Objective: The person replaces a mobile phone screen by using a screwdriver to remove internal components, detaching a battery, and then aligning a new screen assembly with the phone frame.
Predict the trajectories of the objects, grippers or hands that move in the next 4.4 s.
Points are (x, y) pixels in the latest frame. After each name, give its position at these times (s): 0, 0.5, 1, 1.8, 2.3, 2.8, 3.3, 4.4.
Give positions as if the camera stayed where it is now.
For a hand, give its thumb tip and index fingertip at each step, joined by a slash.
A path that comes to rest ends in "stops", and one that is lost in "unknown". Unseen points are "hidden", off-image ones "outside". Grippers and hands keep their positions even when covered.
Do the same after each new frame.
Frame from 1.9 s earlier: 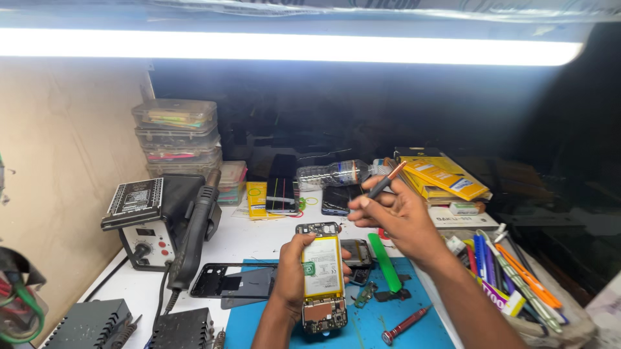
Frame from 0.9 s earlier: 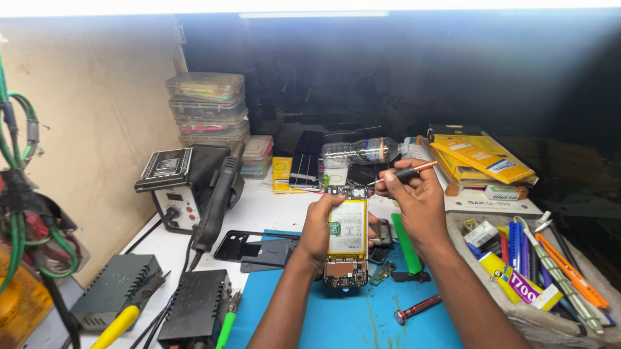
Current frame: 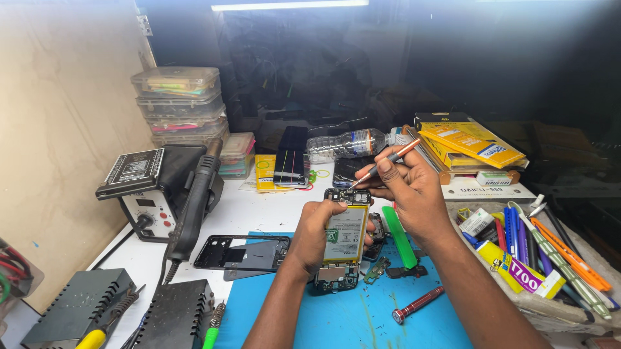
phone frame with battery: (343, 240) (344, 242) (350, 244) (354, 245) (355, 245) (347, 241) (337, 234) (338, 236)
copper and black precision screwdriver: (384, 164) (386, 163) (388, 162) (387, 166) (389, 164) (400, 154) (383, 165) (378, 170)
left hand: (339, 204)/(368, 219) (342, 205)/(368, 221) (355, 218)/(376, 225) (350, 207)/(383, 224) (345, 201)/(384, 220) (327, 194)/(368, 207) (301, 184)/(354, 190) (303, 185)/(356, 188)
right hand: (384, 159)/(379, 162) (384, 162)/(378, 161) (384, 159)/(378, 162) (386, 157)/(378, 170) (388, 157)/(381, 169) (397, 151)/(392, 152) (371, 169)/(375, 162) (371, 171)/(373, 168)

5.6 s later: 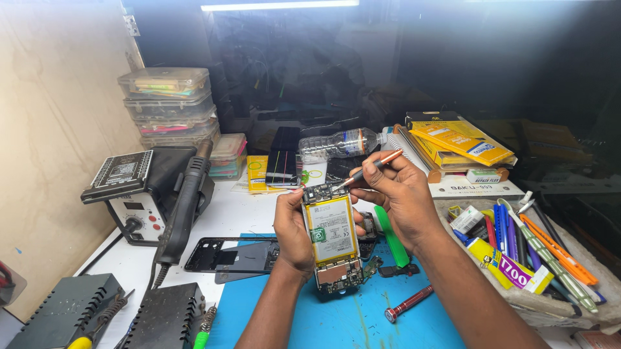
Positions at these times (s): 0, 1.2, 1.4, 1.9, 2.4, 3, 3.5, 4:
copper and black precision screwdriver: (369, 170) (358, 177) (358, 176) (363, 173) (377, 164) (377, 168) stops
left hand: (296, 189)/(350, 192) (284, 185)/(343, 186) (283, 185)/(344, 186) (286, 188)/(342, 185) (294, 184)/(350, 192) (331, 196)/(346, 201) (327, 198)/(349, 205) (343, 210)/(362, 212)
right hand: (368, 165)/(366, 170) (353, 183)/(355, 175) (355, 182)/(357, 175) (360, 173)/(361, 167) (369, 167)/(371, 160) (371, 170)/(372, 166) (367, 172)/(369, 167) (368, 163)/(366, 166)

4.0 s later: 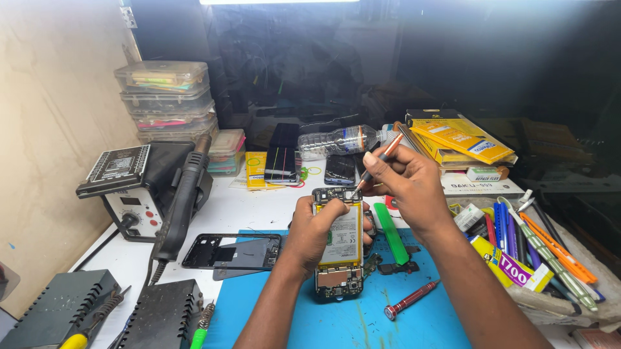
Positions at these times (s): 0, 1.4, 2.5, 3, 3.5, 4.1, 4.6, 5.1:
phone frame with battery: (340, 242) (337, 242) (251, 211) (254, 210) (253, 208) (271, 212) (288, 216) (290, 212)
copper and black precision screwdriver: (377, 165) (393, 166) (331, 220) (369, 202) (374, 203) (380, 205) (389, 216) (404, 233)
left hand: (344, 206)/(363, 209) (349, 194)/(360, 208) (170, 215)/(232, 176) (169, 207)/(235, 169) (166, 206)/(230, 168) (189, 195)/(260, 171) (208, 186)/(283, 173) (217, 193)/(284, 180)
right hand: (370, 159)/(367, 162) (361, 169)/(364, 167) (314, 240)/(312, 236) (352, 221)/(354, 219) (301, 239)/(301, 237) (379, 213)/(382, 200) (343, 199)/(342, 186) (304, 253)/(301, 208)

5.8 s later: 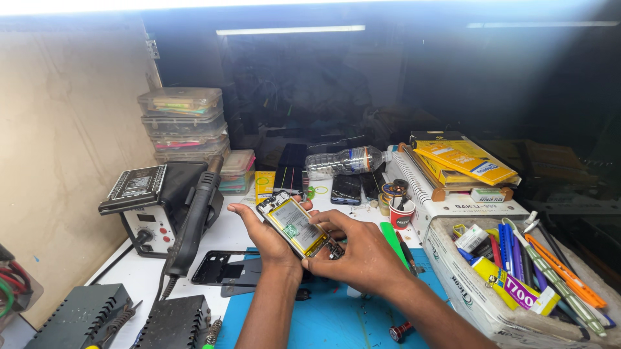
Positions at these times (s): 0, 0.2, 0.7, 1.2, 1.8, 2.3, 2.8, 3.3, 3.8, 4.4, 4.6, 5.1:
phone frame with battery: (298, 227) (303, 224) (329, 216) (317, 218) (320, 217) (317, 216) (322, 223) (323, 220) (328, 216) (299, 218) (295, 221) (316, 228)
yellow-backed phone screen: hidden hidden hidden (320, 213) (325, 211) (331, 213) (344, 220) (346, 216) (349, 211) (381, 173) (386, 170) (388, 171)
left hand: (226, 208)/(291, 195) (252, 194)/(304, 194) (334, 206)/(324, 202) (325, 206)/(318, 197) (331, 211)/(323, 197) (329, 211)/(321, 196) (333, 218)/(328, 198) (332, 217)/(321, 194) (342, 221)/(294, 184) (321, 215)/(279, 204) (304, 200)/(285, 209) (308, 226)/(297, 214)
right hand: (307, 266)/(313, 220) (311, 256)/(315, 221) (337, 249)/(350, 208) (339, 218)/(333, 197) (340, 227)/(334, 197) (345, 223)/(337, 197) (347, 220)/(348, 211) (351, 214)/(348, 205) (353, 211)/(353, 200) (392, 175)/(393, 168) (400, 170)/(393, 163) (401, 170)/(397, 163)

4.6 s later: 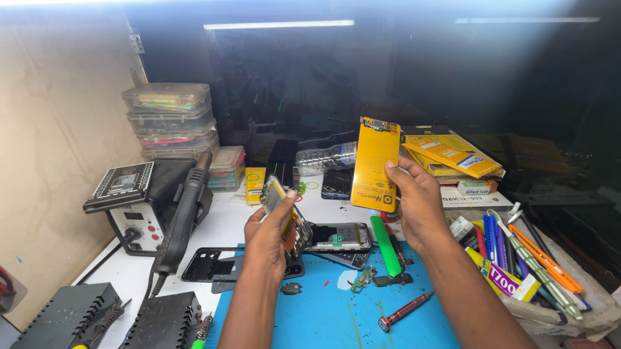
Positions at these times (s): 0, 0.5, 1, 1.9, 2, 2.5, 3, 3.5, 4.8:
phone frame with battery: (286, 217) (308, 224) (328, 231) (277, 199) (276, 199) (287, 202) (311, 224) (327, 248) (271, 207)
yellow-backed phone screen: (376, 165) (378, 166) (373, 171) (346, 231) stops
left hand: (295, 196)/(276, 205) (299, 222)/(288, 210) (324, 229)/(308, 216) (267, 207)/(263, 194) (266, 200)/(270, 193) (262, 180)/(303, 180) (293, 193)/(346, 200) (317, 210)/(371, 234) (257, 192)/(280, 183)
right hand: (390, 165)/(383, 158) (391, 166)/(387, 158) (383, 169)/(376, 162) (350, 222)/(355, 215) (350, 223)/(354, 216) (348, 227)/(358, 221) (371, 170)/(355, 180) (367, 220)/(353, 216) (388, 159)/(378, 162)

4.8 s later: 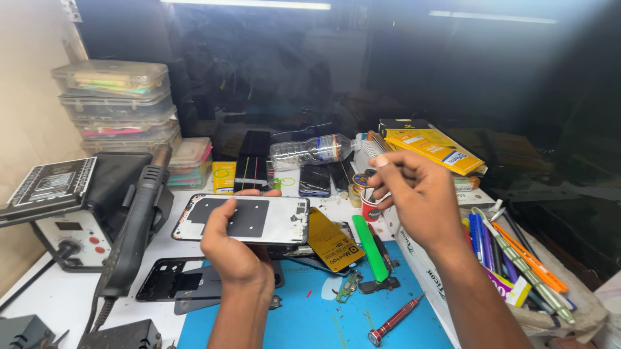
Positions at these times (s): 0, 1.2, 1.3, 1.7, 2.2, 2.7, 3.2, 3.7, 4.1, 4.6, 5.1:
phone frame with battery: (243, 219) (262, 233) (264, 231) (267, 228) (254, 223) (240, 222) (243, 212) (252, 195) (257, 227) (268, 225) (272, 230)
copper and black precision screwdriver: (381, 250) (381, 250) (381, 250) (379, 237) (375, 220) (452, 155) (362, 186) (366, 176) (351, 215) (350, 214) (372, 202)
left hand: (226, 202)/(253, 190) (250, 200)/(279, 210) (254, 201)/(281, 210) (271, 221)/(283, 202) (247, 193)/(259, 188) (269, 202)/(227, 185) (273, 201)/(250, 188) (275, 175)/(267, 172) (293, 221)/(269, 201) (304, 229)/(285, 203) (303, 229)/(292, 210)
right hand: (381, 163)/(368, 165) (484, 235)/(485, 231) (426, 243)/(426, 232) (377, 239)/(377, 235) (377, 231)/(382, 221) (445, 157)/(445, 157) (352, 193)/(356, 182) (359, 180)/(360, 176) (343, 223)/(345, 216) (342, 221)/(343, 215) (368, 196)/(361, 199)

